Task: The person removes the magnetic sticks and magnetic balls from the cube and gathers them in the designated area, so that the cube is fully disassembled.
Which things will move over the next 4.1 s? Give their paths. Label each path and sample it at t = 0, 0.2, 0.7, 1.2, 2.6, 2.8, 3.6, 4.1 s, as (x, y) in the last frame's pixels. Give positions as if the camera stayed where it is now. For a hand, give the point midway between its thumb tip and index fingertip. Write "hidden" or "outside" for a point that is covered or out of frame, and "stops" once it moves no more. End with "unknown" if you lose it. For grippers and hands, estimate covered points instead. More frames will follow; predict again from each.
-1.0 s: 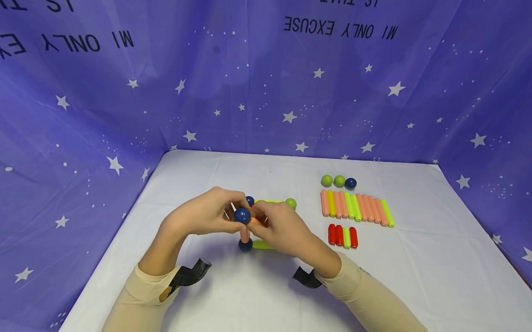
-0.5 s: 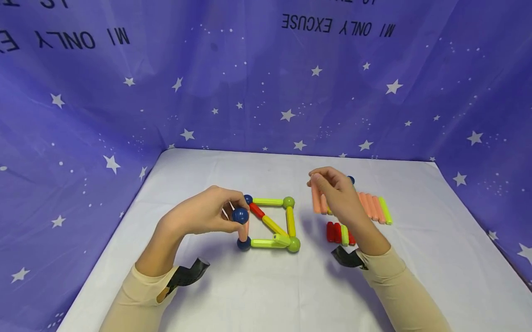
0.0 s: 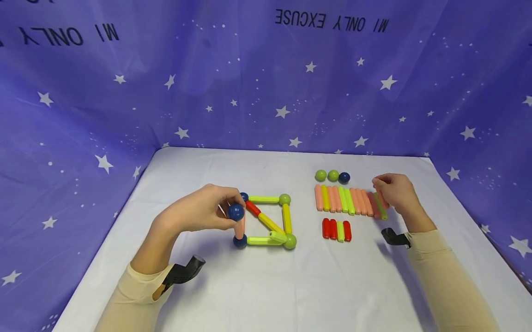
short lime magnetic stick: (278, 237) (278, 237) (278, 237) (278, 232) (332, 240) (359, 225) (354, 233) (354, 233)
blue magnetic ball: (236, 212) (237, 213) (236, 212) (237, 213) (240, 214) (242, 215) (246, 217) (258, 197)
left hand: (238, 219) (238, 220) (239, 220) (239, 221) (243, 223) (243, 227) (244, 237) (243, 237)
right hand: (373, 180) (385, 191) (366, 187) (271, 234) (331, 244) (356, 229) (260, 221) (247, 202)

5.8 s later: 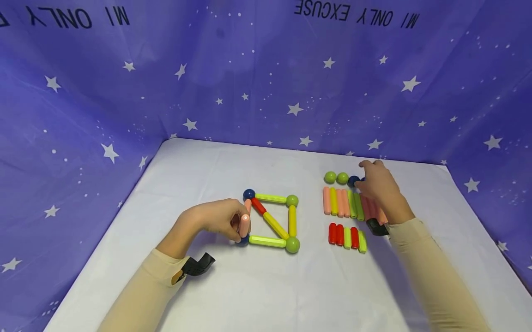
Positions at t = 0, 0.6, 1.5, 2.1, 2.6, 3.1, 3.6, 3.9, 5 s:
long pink magnetic stick: (244, 226) (245, 227) (340, 189) (412, 213) stops
green magnetic ball: (293, 245) (293, 245) (293, 245) (293, 245) (293, 245) (292, 246) (291, 246) (293, 250) (378, 181)
right hand: (350, 175) (239, 231) (344, 192) (415, 218) (380, 199) (284, 250) (285, 251) (285, 256) (372, 181)

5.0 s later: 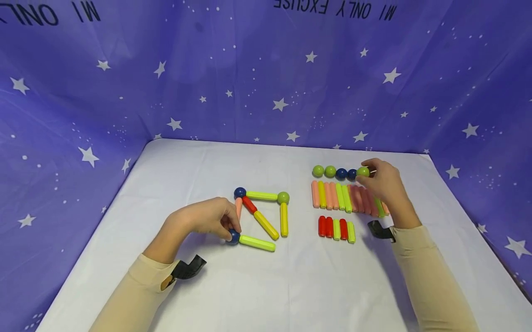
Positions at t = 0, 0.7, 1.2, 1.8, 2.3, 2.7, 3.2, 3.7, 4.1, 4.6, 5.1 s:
long yellow magnetic stick: (283, 219) (283, 219) (283, 219) (283, 219) (282, 221) (289, 227) (324, 204) (395, 188) (400, 195) (393, 195) (396, 202)
right hand: (358, 173) (362, 176) (368, 172) (291, 202) (278, 219) (283, 226) (323, 202) (397, 187) (401, 198) (392, 197) (297, 210)

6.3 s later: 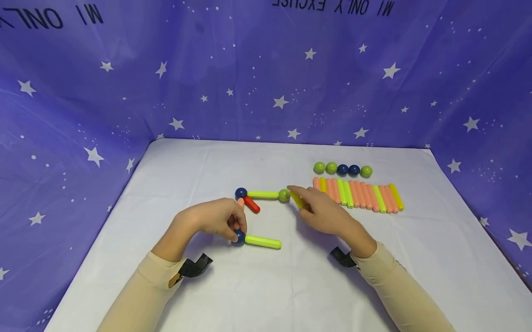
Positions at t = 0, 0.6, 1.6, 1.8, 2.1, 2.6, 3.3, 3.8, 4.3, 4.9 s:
long yellow magnetic stick: (298, 200) (377, 181) (396, 188) (404, 195) stops
long lime magnetic stick: (263, 242) (263, 242) (263, 242) (263, 242) (263, 242) (259, 243) (313, 205) (376, 178) (401, 183) (407, 194)
right hand: (293, 200) (378, 181) (392, 185) (351, 185) (282, 221) (256, 246) (309, 205) (376, 176) (402, 181) (413, 193)

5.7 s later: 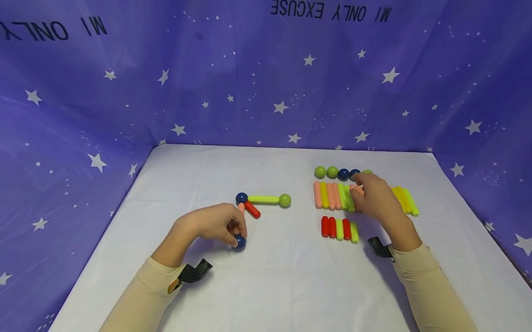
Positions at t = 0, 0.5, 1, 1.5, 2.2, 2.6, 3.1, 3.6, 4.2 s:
green magnetic ball: (285, 200) (285, 200) (281, 200) (294, 214) (334, 192) (377, 174) (380, 177) (379, 176) hidden
right hand: (352, 185) (289, 194) (278, 205) (287, 216) (328, 192) (372, 174) (379, 178) (379, 176) (352, 169)

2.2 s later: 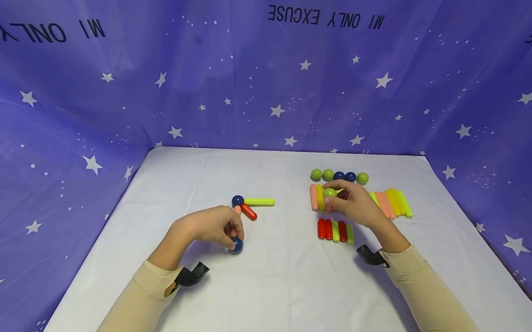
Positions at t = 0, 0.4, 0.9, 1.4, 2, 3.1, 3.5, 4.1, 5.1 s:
green magnetic ball: (330, 194) (371, 176) (374, 180) (374, 179) hidden (374, 180) stops
long lime magnetic stick: (259, 201) (259, 201) (259, 201) (259, 201) (259, 201) (251, 201) (257, 206) (296, 200) (383, 191)
right hand: (324, 194) (367, 176) (373, 180) (374, 178) (347, 171) (253, 208) (259, 218) (293, 207) (389, 191)

